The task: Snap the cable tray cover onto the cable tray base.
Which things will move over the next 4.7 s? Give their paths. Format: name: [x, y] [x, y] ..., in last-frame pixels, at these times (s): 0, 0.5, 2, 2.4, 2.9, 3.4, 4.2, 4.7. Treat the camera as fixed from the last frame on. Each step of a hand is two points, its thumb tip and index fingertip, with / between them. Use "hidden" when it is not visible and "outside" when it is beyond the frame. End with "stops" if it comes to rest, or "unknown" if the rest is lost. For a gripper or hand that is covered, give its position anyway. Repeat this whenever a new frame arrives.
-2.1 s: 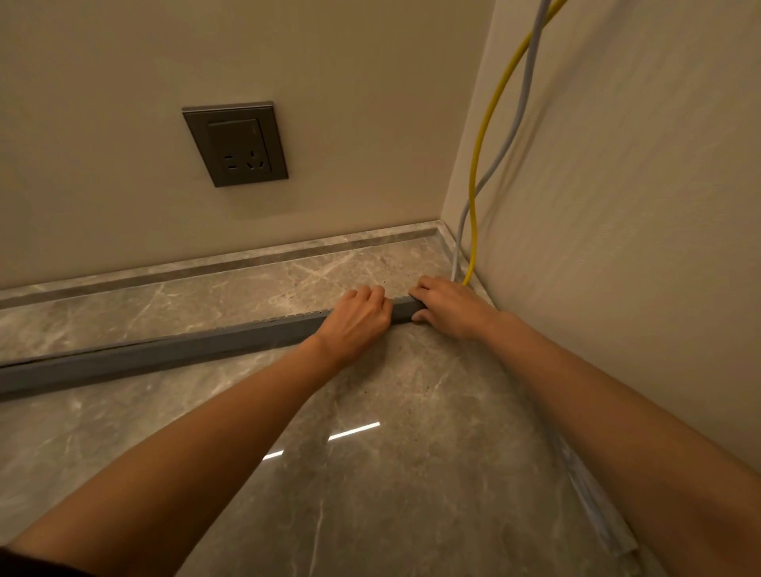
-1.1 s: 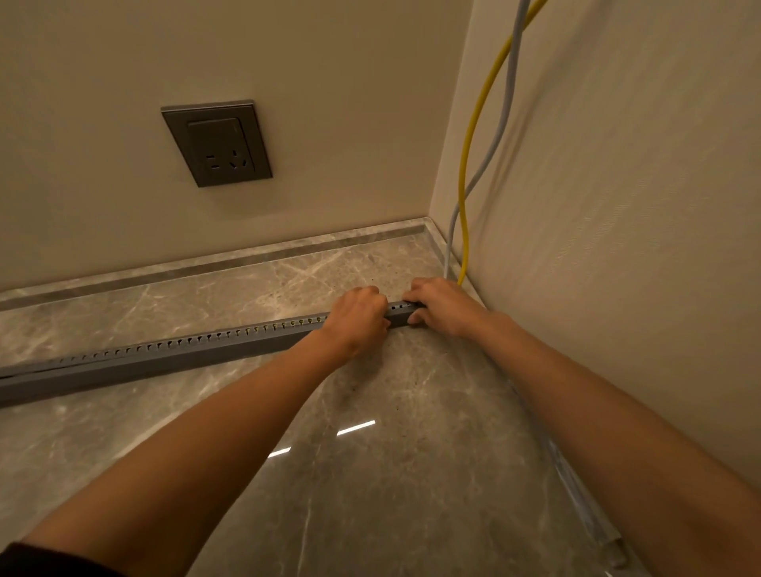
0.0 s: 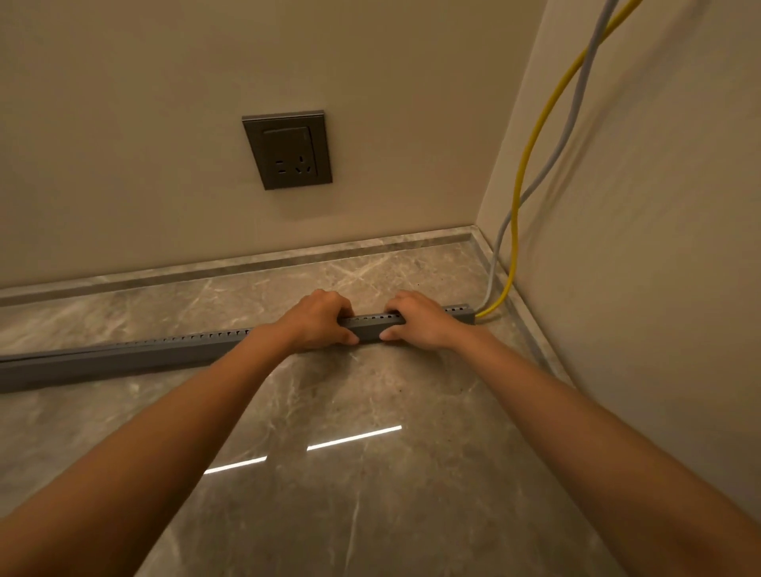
gray slotted cable tray with cover: [214, 347] [211, 347] [142, 360] [125, 361] [141, 359] [127, 365] [122, 362] [144, 359]
left hand: [356, 336]/[351, 319] [357, 332]/[352, 318] [282, 344]/[281, 327] [227, 351]/[224, 334] [205, 360]/[210, 337] [175, 371]/[176, 346] [114, 366]/[124, 345] [52, 375]/[61, 355]
right hand: [379, 332]/[385, 317] [374, 329]/[379, 313] [309, 344]/[312, 327] [243, 355]/[255, 333] [240, 356]/[250, 332] [205, 361]/[219, 338] [141, 365]/[160, 355] [88, 364]/[110, 347]

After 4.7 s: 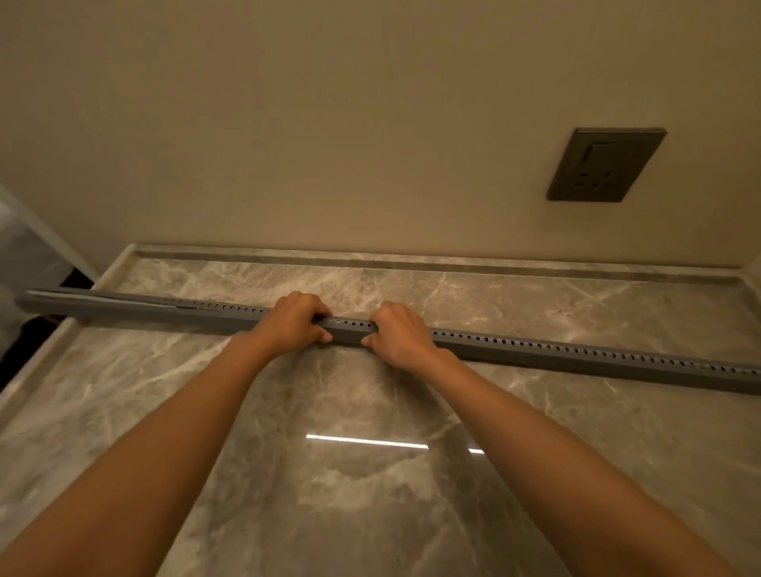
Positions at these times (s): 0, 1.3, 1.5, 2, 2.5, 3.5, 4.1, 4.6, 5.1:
gray slotted cable tray with cover: [398, 337] [335, 325] [329, 325] [301, 321] [290, 321] [238, 313] [233, 312] [225, 310] [224, 311]
left hand: [332, 334]/[332, 317] [280, 316]/[273, 310] [255, 321]/[258, 310] [201, 311]/[203, 304] [164, 308]/[174, 296] [82, 295]/[88, 285] [78, 291]/[85, 282] [66, 278]/[80, 284] [69, 273]/[77, 274]
right hand: [362, 331]/[371, 319] [289, 323]/[303, 320] [268, 326]/[284, 320] [203, 316]/[220, 312] [195, 315]/[216, 312] [112, 303]/[140, 306] [107, 302]/[123, 309] [76, 289]/[100, 301] [85, 296]/[108, 296]

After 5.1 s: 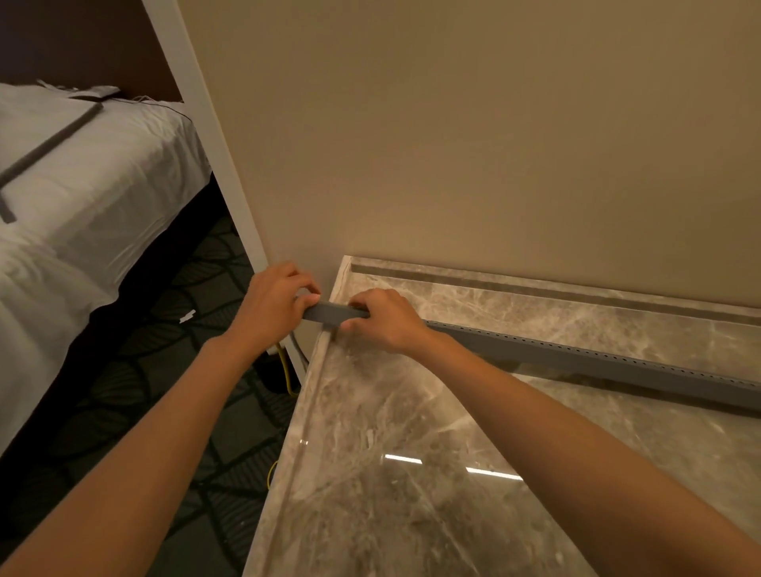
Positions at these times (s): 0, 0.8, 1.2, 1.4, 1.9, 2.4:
gray slotted cable tray with cover: [517, 353] [587, 357] [675, 373] [714, 383] [745, 366] [739, 337]
left hand: [318, 290]/[318, 290] [518, 337]/[501, 323] [727, 385]/[707, 364] outside outside outside
right hand: [341, 319]/[352, 319] [624, 364]/[630, 352] outside outside outside outside

